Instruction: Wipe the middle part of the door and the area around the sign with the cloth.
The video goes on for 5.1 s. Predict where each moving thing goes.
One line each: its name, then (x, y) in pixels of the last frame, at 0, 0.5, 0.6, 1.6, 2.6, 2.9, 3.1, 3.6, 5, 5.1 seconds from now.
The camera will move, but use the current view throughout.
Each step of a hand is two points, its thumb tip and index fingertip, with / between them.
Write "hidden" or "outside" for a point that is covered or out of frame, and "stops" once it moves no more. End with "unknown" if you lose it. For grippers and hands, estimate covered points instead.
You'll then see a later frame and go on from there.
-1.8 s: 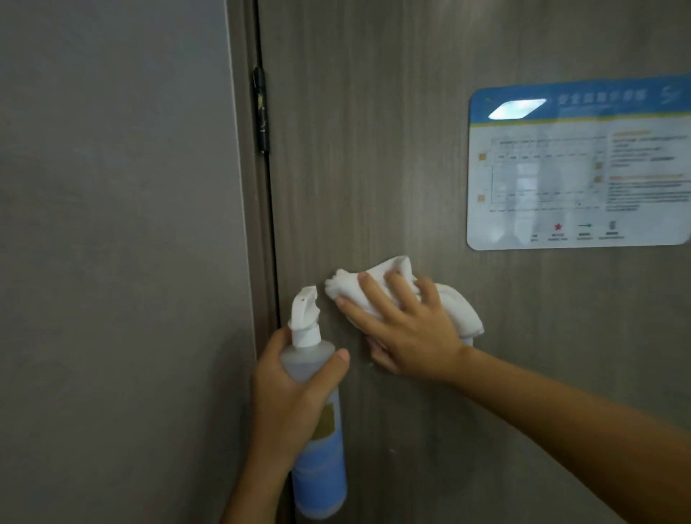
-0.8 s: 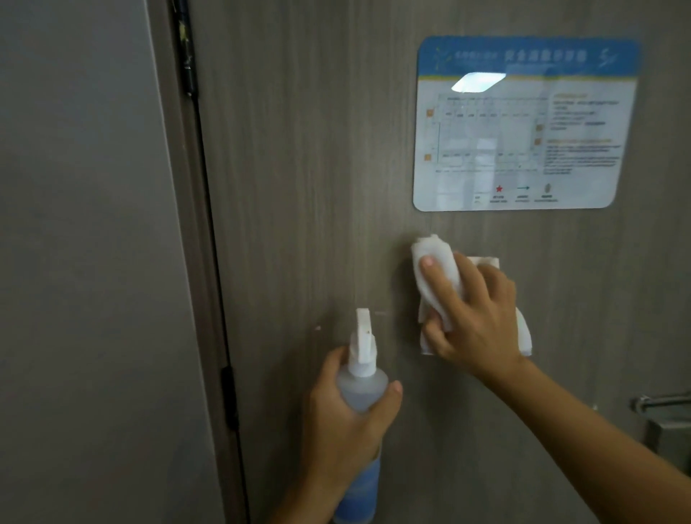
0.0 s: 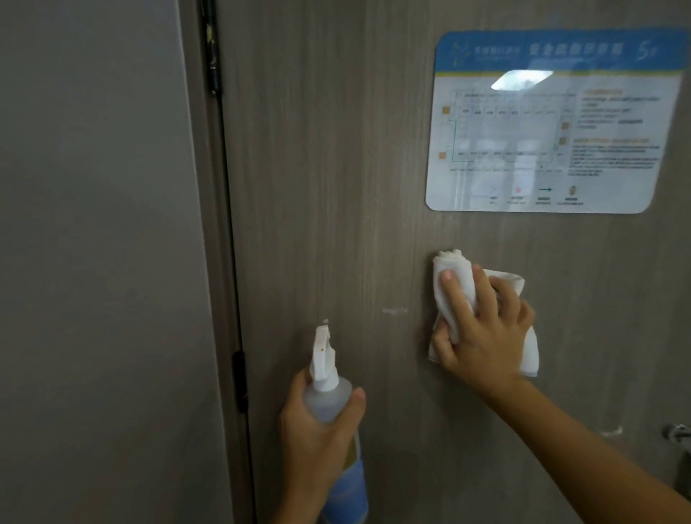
spray bottle with blue label: (335, 427) (356, 430) (355, 429) (254, 434) outside outside outside outside (356, 512) (394, 495)
white cleaning cloth: (483, 313) (481, 315) (481, 315) (364, 306) (385, 241) (374, 314) (385, 329) (373, 450) (460, 364) (526, 363)
left hand: (359, 395)/(336, 374) (376, 388)/(349, 366) (375, 384)/(347, 366) (278, 387)/(258, 366) (309, 473)/(287, 460) (373, 509)/(352, 494) (385, 500)/(361, 486) outside/(304, 515) (373, 469)/(356, 445) (413, 458)/(392, 428)
right hand: (437, 318)/(454, 266) (436, 336)/(446, 281) (436, 333)/(445, 281) (343, 324)/(315, 278) (352, 259)/(338, 205) (351, 342)/(328, 294) (364, 356)/(338, 313) (377, 480)/(333, 451) (436, 378)/(419, 338) (496, 374)/(486, 332)

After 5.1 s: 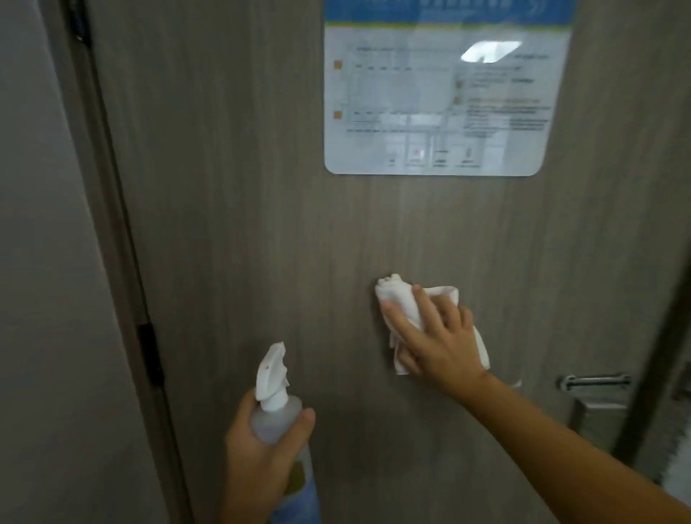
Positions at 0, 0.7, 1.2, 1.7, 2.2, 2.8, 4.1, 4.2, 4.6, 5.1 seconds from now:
spray bottle with blue label: (284, 452) (519, 475) (528, 472) (454, 467) (381, 461) (175, 489) (330, 442) (361, 437) (451, 431) (493, 423)
white cleaning cloth: (429, 324) (636, 268) (632, 269) (588, 343) (507, 364) (280, 351) (393, 349) (420, 351) (518, 359) (546, 360)
left hand: (309, 416)/(289, 390) (559, 472)/(532, 439) (551, 456)/(528, 430) (484, 443)/(445, 406) (414, 436)/(385, 401) (209, 450)/(181, 415) (355, 412)/(333, 386) (387, 411)/(366, 382) (476, 408)/(456, 380) (514, 400)/(489, 370)
right hand: (404, 336)/(392, 296) (611, 261)/(635, 220) (600, 266)/(623, 226) (539, 352)/(555, 312) (465, 355)/(483, 322) (236, 363)/(249, 316) (351, 368)/(361, 321) (376, 371)/(388, 324) (475, 373)/(485, 331) (501, 366)/(513, 330)

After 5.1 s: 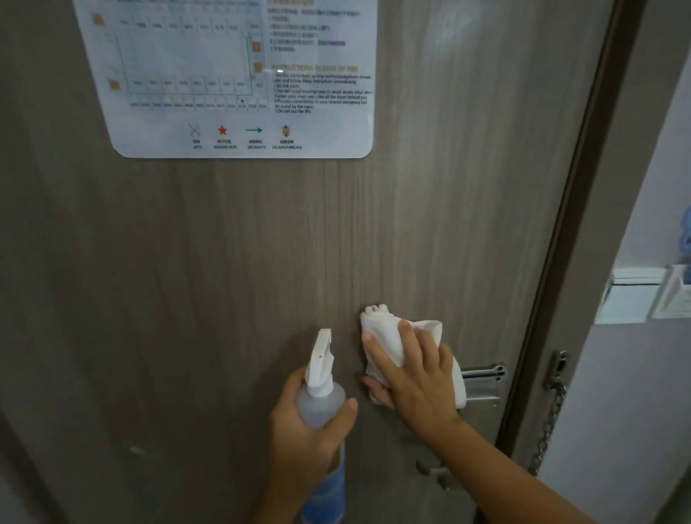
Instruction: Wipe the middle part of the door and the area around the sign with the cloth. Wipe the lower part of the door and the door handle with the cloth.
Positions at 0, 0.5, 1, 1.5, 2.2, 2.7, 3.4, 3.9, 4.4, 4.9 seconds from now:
spray bottle with blue label: (322, 432) (301, 433) (294, 450) (278, 483) (307, 489) (337, 484) (363, 496) outside outside outside
white cleaning cloth: (409, 357) (399, 364) (388, 373) (371, 398) (408, 402) (464, 361) (465, 359) (378, 408) (393, 423) (388, 474)
left hand: (353, 405)/(328, 374) (336, 421)/(314, 375) (328, 417)/(302, 391) (304, 465)/(288, 440) (334, 469)/(321, 457) (369, 471)/(357, 453) (397, 480)/(389, 466) outside/(304, 494) outside/(305, 512) outside
right hand: (368, 364)/(375, 326) (351, 366)/(374, 320) (349, 362)/(376, 323) (327, 397)/(346, 363) (379, 401)/(393, 367) (437, 353)/(454, 325) (447, 349)/(453, 318) (341, 413)/(345, 382) (353, 413)/(382, 393) (357, 476)/(368, 463)

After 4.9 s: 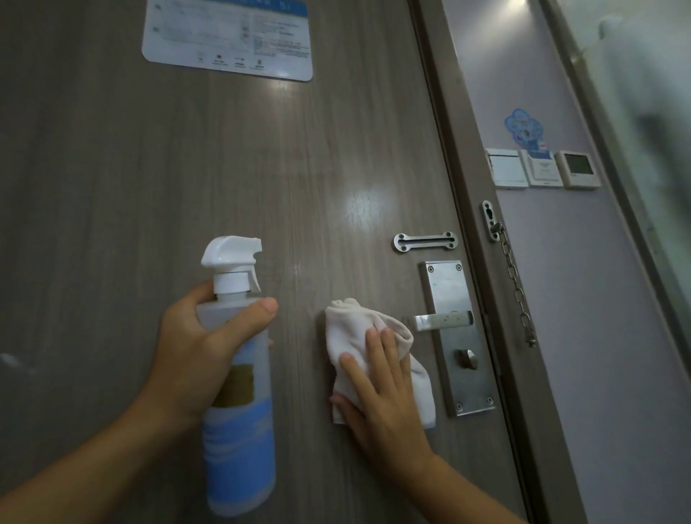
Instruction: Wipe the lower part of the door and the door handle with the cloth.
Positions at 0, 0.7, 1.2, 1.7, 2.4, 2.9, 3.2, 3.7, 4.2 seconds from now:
spray bottle with blue label: (236, 378) (261, 368) (264, 407) (215, 425) (180, 428) (158, 439) (163, 441) (166, 442) (157, 444)
white cleaning cloth: (375, 362) (378, 306) (388, 328) (374, 330) (373, 392) (342, 310) (386, 408) (354, 304) (355, 384)
left hand: (269, 312)/(259, 307) (298, 304)/(284, 299) (305, 340)/(287, 333) (263, 356)/(239, 344) (226, 367)/(206, 355) (198, 379)/(197, 366) (197, 379)/(197, 367) (211, 379)/(198, 368) (196, 378)/(191, 369)
right hand: (338, 386)/(348, 347) (338, 309)/(363, 269) (347, 355)/(358, 305) (329, 333)/(347, 289) (335, 432)/(329, 374) (299, 334)/(303, 288) (349, 449)/(346, 389) (311, 311)/(321, 270) (316, 422)/(309, 364)

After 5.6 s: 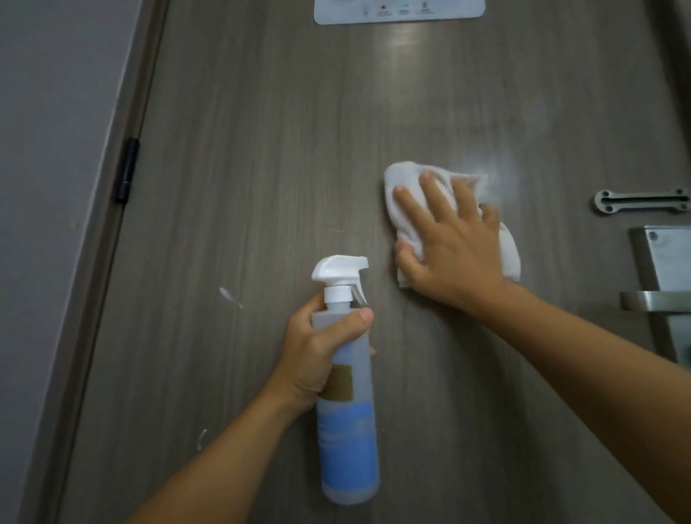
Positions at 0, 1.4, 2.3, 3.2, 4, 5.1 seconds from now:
spray bottle with blue label: (344, 380) (213, 377) (88, 412) (79, 425) (80, 434) outside
white cleaning cloth: (448, 227) (431, 221) (400, 234) (268, 321) (244, 306) (197, 227)
left hand: (371, 318)/(361, 312) (252, 302)/(230, 309) (127, 353)/(141, 339) (110, 368)/(135, 349) (111, 377)/(131, 357) (7, 356)/(38, 329)
right hand: (401, 247)/(404, 193) (382, 239)/(391, 188) (349, 248)/(362, 202) (237, 355)/(225, 299) (208, 341)/(196, 286) (150, 248)/(158, 202)

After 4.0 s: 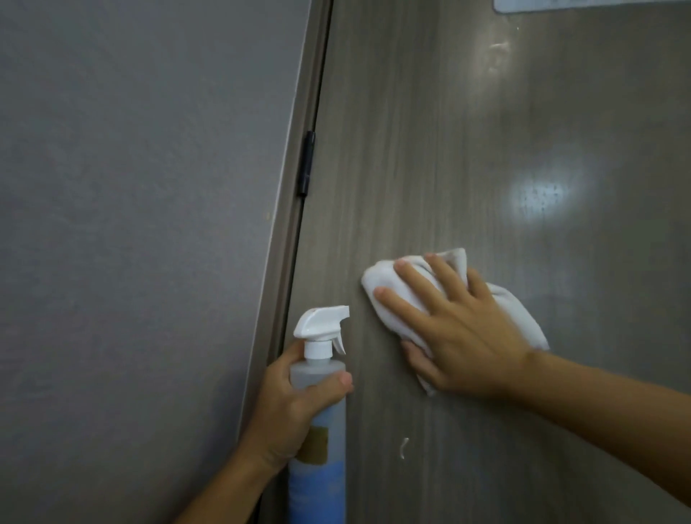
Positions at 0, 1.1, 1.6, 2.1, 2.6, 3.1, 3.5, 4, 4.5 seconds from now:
spray bottle with blue label: (317, 432) (265, 407) (263, 421) (279, 417) (272, 424) outside outside (277, 493) (258, 492)
white cleaning cloth: (445, 311) (382, 225) (372, 329) (473, 235) (458, 277) (442, 243) (442, 244) (467, 343) (427, 355)
left hand: (348, 377)/(339, 355) (315, 351)/(300, 323) (337, 361)/(309, 322) (326, 347)/(308, 322) (307, 345)/(292, 331) outside/(388, 522) outside/(384, 493) (337, 417)/(306, 395) (322, 404)/(292, 398)
right hand: (405, 345)/(387, 285) (339, 244)/(343, 198) (360, 383)/(319, 329) (431, 255)/(425, 205) (418, 296)/(408, 241) (404, 257)/(403, 209) (405, 257)/(403, 208) (423, 378)/(410, 313) (388, 387)/(373, 325)

